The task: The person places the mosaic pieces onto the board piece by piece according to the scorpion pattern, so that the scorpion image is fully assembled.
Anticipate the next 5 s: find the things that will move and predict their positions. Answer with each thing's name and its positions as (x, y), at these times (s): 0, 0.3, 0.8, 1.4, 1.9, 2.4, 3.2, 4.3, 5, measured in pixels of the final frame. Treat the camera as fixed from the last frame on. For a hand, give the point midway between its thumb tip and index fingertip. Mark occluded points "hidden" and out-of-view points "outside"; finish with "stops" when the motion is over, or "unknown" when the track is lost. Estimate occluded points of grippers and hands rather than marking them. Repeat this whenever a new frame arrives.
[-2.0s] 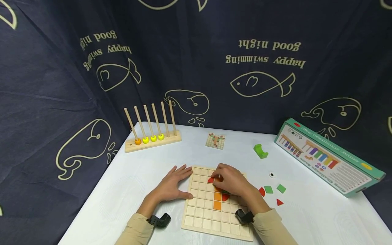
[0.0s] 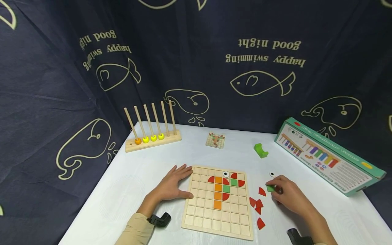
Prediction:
green square tile: (271, 189) (267, 186) (252, 182) (232, 181) (220, 182) (211, 185) stops
right hand: (269, 191) (267, 188) (252, 183) (232, 182) (219, 183) (211, 186) (213, 186) (255, 194) (259, 200)

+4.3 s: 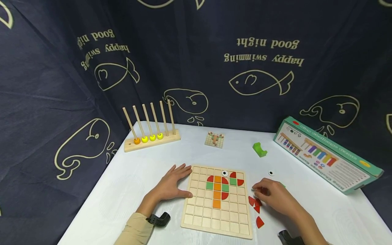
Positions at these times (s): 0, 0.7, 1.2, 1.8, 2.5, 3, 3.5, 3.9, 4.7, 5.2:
red quarter-circle tile: (258, 202) (259, 196) (257, 193) (233, 189) (209, 192) stops
right hand: (254, 193) (258, 199) (255, 196) (232, 191) (208, 195) (206, 197) (212, 194) (235, 184) (271, 176) (265, 179)

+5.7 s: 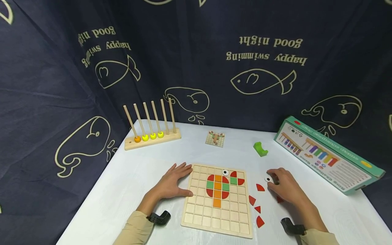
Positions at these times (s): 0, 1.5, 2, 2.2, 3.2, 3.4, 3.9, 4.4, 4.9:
round white eye tile: (268, 179) (228, 170) (218, 167) (215, 167) (212, 170) stops
right hand: (269, 179) (228, 172) (217, 169) (214, 169) (209, 172) (211, 168) (228, 169) (247, 176) (260, 186)

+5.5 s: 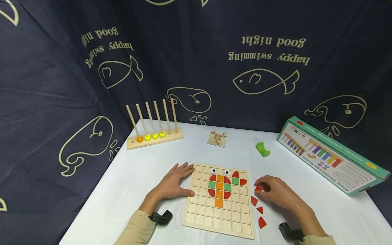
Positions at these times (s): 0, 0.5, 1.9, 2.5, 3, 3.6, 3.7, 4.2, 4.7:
red quarter-circle tile: (258, 188) (255, 183) (213, 166) (206, 168) stops
right hand: (256, 191) (253, 186) (212, 169) (204, 170) (206, 171) (224, 170) (229, 172) (249, 183) (259, 198)

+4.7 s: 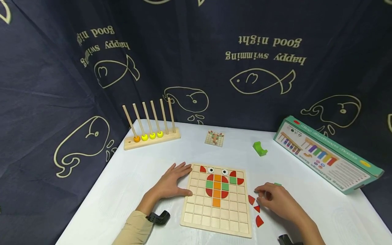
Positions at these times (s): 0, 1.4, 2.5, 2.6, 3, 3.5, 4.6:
red quarter-circle tile: (251, 199) (233, 185) (211, 178) (209, 177) (204, 174) (197, 173) (196, 175)
right hand: (257, 197) (233, 188) (210, 180) (208, 179) (203, 176) (196, 175) (202, 174)

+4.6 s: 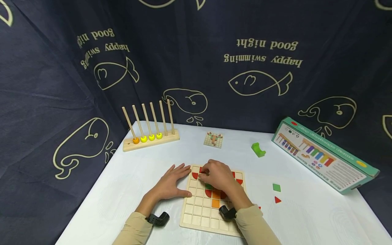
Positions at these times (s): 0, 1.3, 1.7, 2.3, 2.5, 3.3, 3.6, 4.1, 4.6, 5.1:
green square tile: (276, 187) (276, 187) (276, 187) (255, 180) (246, 178) (221, 176) (214, 175) (205, 175) (201, 176) (201, 177)
right hand: (201, 175) (272, 189) (276, 190) (255, 182) (247, 181) (221, 177) (213, 177) (204, 177) stops

